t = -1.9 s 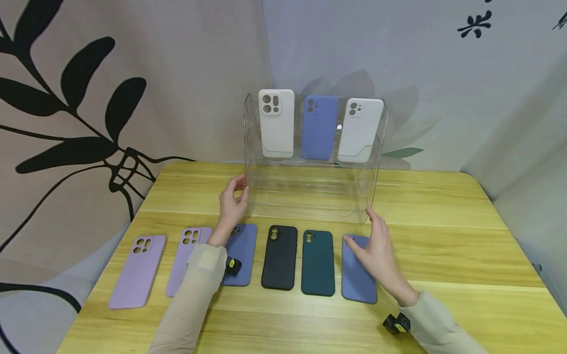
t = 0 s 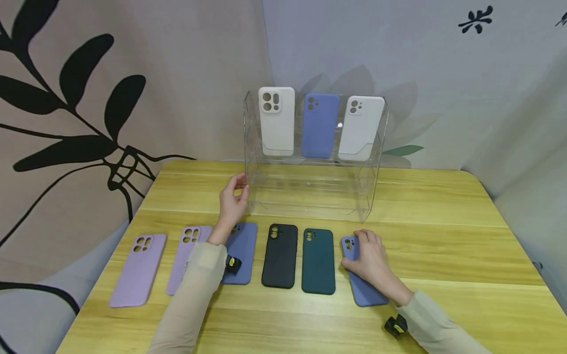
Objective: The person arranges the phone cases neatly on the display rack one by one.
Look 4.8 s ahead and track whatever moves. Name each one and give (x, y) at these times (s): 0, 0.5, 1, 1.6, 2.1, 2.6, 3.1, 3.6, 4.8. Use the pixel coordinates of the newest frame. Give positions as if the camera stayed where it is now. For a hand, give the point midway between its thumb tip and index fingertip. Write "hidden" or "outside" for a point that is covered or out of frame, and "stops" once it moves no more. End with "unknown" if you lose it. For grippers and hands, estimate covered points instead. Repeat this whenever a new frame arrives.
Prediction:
blue phone case: (363, 270) (362, 251) (353, 221) (327, 194) (308, 163) (286, 146) (280, 146) (275, 153) (274, 157)
right hand: (344, 244) (345, 226) (338, 197) (313, 169) (297, 139) (276, 124) (269, 125) (263, 135) (270, 134)

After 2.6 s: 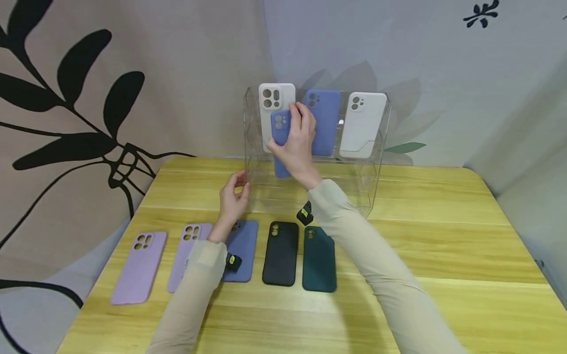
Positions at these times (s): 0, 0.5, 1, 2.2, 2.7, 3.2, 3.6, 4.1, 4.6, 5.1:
blue phone case: (286, 144) (281, 143) (276, 151) stops
right hand: (276, 121) (270, 122) (263, 132) (271, 131) (296, 140) (333, 148) (362, 155) (381, 162) (374, 167) (375, 168)

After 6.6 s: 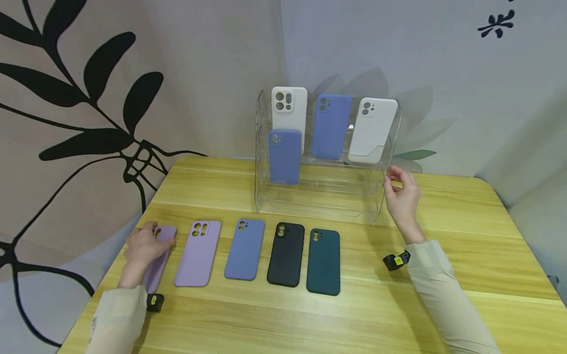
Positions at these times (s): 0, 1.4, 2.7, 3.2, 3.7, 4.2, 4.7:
lilac phone case: (153, 260) (195, 222) (274, 191) (307, 165) (319, 147) (322, 151) (322, 157)
left hand: (160, 232) (202, 193) (278, 166) (308, 140) (319, 121) (328, 130) (329, 136)

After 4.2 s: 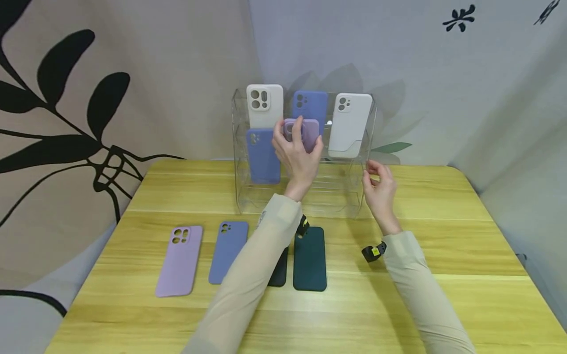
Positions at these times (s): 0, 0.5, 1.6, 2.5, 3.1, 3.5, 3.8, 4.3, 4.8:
left hand: (306, 127) (307, 133) (311, 131) (283, 148) (246, 169) (220, 184) (206, 196) (194, 213) (191, 223)

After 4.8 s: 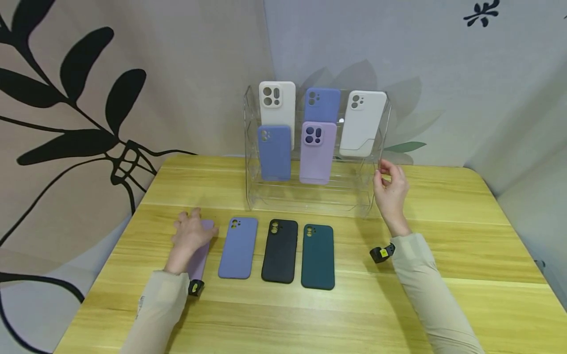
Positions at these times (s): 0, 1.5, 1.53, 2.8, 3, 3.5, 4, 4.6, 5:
lilac phone case: (195, 254) (216, 224) (217, 224) (292, 197) (311, 189) (351, 156) (363, 143) (360, 151) (359, 156)
left hand: (202, 218) (219, 198) (220, 197) (294, 172) (313, 165) (355, 129) (368, 116) (364, 129) (364, 137)

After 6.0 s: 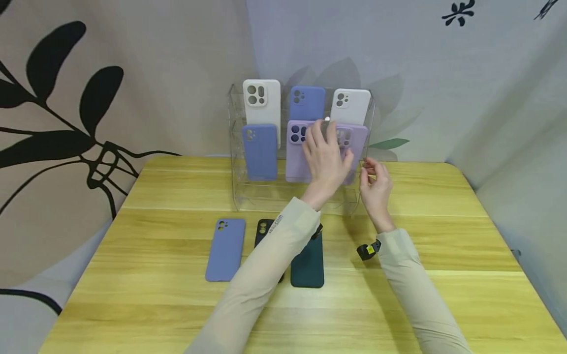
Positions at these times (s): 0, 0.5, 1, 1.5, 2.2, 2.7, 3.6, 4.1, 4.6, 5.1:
blue phone case: (226, 250) (226, 250) (226, 250) (226, 250) (226, 250) (226, 250) (226, 250) (225, 243) (232, 226) (242, 208)
left hand: (336, 136) (319, 146) (282, 161) (234, 191) (222, 215) (226, 222) (230, 229) (229, 220) (234, 203) (244, 185)

